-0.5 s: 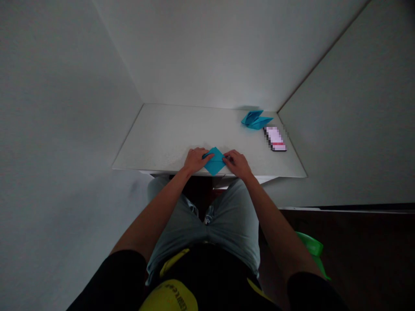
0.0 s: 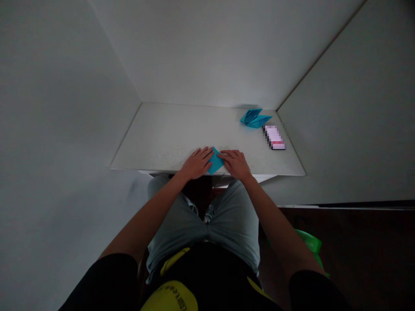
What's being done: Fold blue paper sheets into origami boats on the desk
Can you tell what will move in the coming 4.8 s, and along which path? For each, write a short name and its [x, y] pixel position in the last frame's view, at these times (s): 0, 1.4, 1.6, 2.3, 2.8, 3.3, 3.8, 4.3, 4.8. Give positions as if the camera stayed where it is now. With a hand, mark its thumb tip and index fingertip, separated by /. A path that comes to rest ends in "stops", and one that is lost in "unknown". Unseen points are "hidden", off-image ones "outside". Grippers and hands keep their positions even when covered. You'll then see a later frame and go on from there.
blue origami paper boat: [215, 161] [215, 155] [217, 156] [212, 148] stops
left hand: [211, 163]/[216, 154] [205, 151]/[207, 148] [206, 152]/[209, 152] [212, 156]/[208, 153] [216, 163]/[210, 154] [214, 161]/[209, 148] [208, 153]/[208, 143] [204, 151]/[210, 145] [211, 156]/[208, 143]
right hand: [223, 161]/[217, 156] [225, 150]/[223, 150] [228, 149]/[224, 152] [211, 154]/[214, 148] [211, 155]/[211, 148] [213, 155]/[213, 146] [215, 155]/[213, 146] [218, 152]/[215, 147] [216, 152]/[218, 144]

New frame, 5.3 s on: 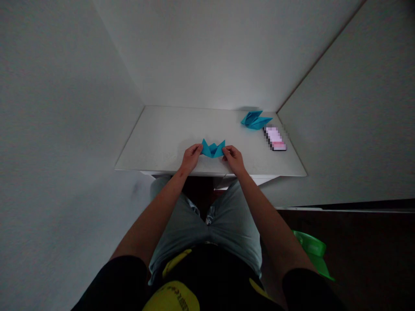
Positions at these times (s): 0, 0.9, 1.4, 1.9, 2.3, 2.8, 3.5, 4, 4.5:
blue origami paper boat: [213, 150] [211, 151] [209, 150] [206, 151] [228, 148] [257, 132] stops
left hand: [203, 145]/[204, 149] [206, 149]/[205, 152] [193, 139]/[194, 145] [186, 139]/[192, 145] [192, 140]/[196, 142] [200, 142]/[202, 146] [205, 146]/[204, 149] stops
right hand: [222, 148]/[223, 152] [217, 154]/[223, 157] [228, 146]/[219, 158] [219, 157]/[218, 154] [239, 165]/[233, 160] [255, 148]/[254, 139] [246, 156]/[244, 155] [244, 153]/[242, 154] [236, 126]/[238, 126]

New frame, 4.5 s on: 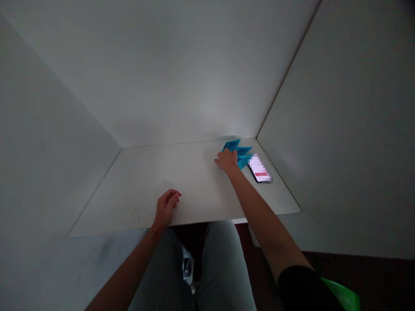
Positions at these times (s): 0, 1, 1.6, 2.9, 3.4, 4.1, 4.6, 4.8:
blue origami paper boat: [231, 146] [168, 170] [179, 168] [175, 165] [181, 160] [177, 159] [186, 164] [186, 162]
left hand: [177, 194]/[180, 197] [166, 158]/[169, 152] [178, 160]/[179, 156] [166, 152]/[169, 158] [181, 161]/[174, 153] [170, 155]/[171, 159] [180, 163]/[181, 165] [179, 162]/[180, 164]
right hand: [215, 158]/[217, 158] [178, 164]/[180, 161] [186, 163]/[186, 157] [186, 164]/[185, 156] [190, 159]/[190, 151] [190, 156]/[190, 150] [188, 157]/[192, 158] [190, 154]/[192, 157]

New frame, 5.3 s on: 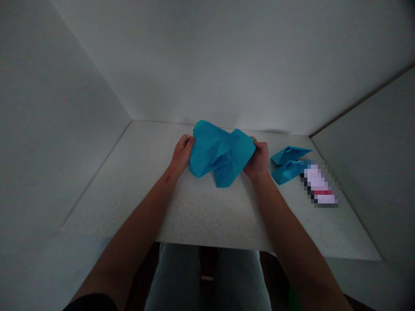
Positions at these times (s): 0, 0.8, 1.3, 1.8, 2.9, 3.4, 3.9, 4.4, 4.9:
blue origami paper boat: [288, 172] [288, 172] [288, 172] [288, 172] [288, 172] [289, 170] [278, 150] [217, 151] [227, 155]
blue origami paper boat: [220, 153] [214, 162] [204, 189] [201, 184] [155, 178] [142, 176] stops
left hand: [196, 136]/[193, 144] [183, 140]/[180, 143] [198, 147]/[196, 146] [210, 163]/[211, 150] [158, 185]/[159, 168] [288, 171]/[274, 165] [259, 154]/[260, 152] [209, 148]/[208, 151] [218, 153]/[214, 155]
right hand: [255, 137]/[250, 145] [252, 141]/[257, 144] [208, 174]/[204, 159] [207, 175]/[210, 153] [213, 160]/[210, 153] [220, 152]/[217, 157] [226, 146]/[224, 148] [236, 150]/[231, 136] [231, 146]/[231, 142]

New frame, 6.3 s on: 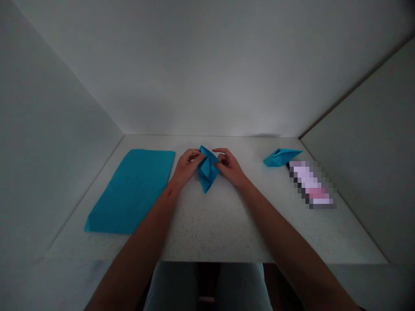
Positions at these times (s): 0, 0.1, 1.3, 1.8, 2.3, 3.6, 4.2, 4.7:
blue origami paper boat: [208, 168] [210, 167] [210, 159] [210, 163] [219, 168] [213, 172] [208, 169] [213, 165]
left hand: [204, 155]/[201, 157] [199, 154]/[197, 156] [197, 150]/[198, 156] [201, 153]/[197, 157] [212, 165]/[211, 161] [204, 155]/[203, 152] [201, 151]/[199, 152] [196, 146]/[196, 146]
right hand: [214, 164]/[213, 152] [217, 161]/[216, 151] [224, 155]/[225, 146] [219, 157]/[216, 155] [221, 153]/[221, 155] [230, 146]/[234, 143] [216, 160]/[215, 157] [233, 145]/[238, 150]

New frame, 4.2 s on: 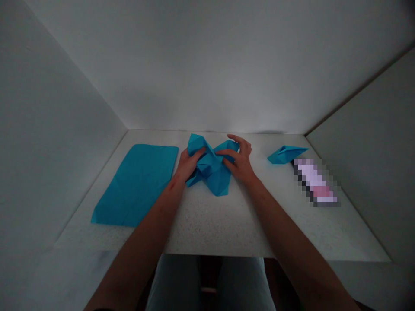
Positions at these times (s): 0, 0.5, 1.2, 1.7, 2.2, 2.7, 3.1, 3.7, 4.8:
blue origami paper boat: [211, 165] [217, 161] [213, 142] [213, 147] [177, 151] [131, 180] [139, 188] [134, 186] [128, 184]
blue origami paper boat: [286, 155] [286, 155] [286, 155] [286, 155] [286, 155] [286, 155] [286, 155] [286, 155] [216, 156]
left hand: [205, 147]/[203, 148] [200, 141]/[199, 142] [185, 137]/[186, 135] [182, 137]/[182, 139] [139, 154]/[144, 153] [102, 205]/[98, 209] [106, 211]/[82, 201] [150, 206]/[134, 185] [198, 148]/[194, 142]
right hand: [220, 156]/[219, 153] [237, 141]/[242, 146] [244, 138]/[244, 142] [254, 136]/[253, 139] [245, 139]/[246, 141] [240, 141]/[240, 142] [240, 141]/[239, 142] [236, 145]/[235, 146] [209, 175]/[207, 172]

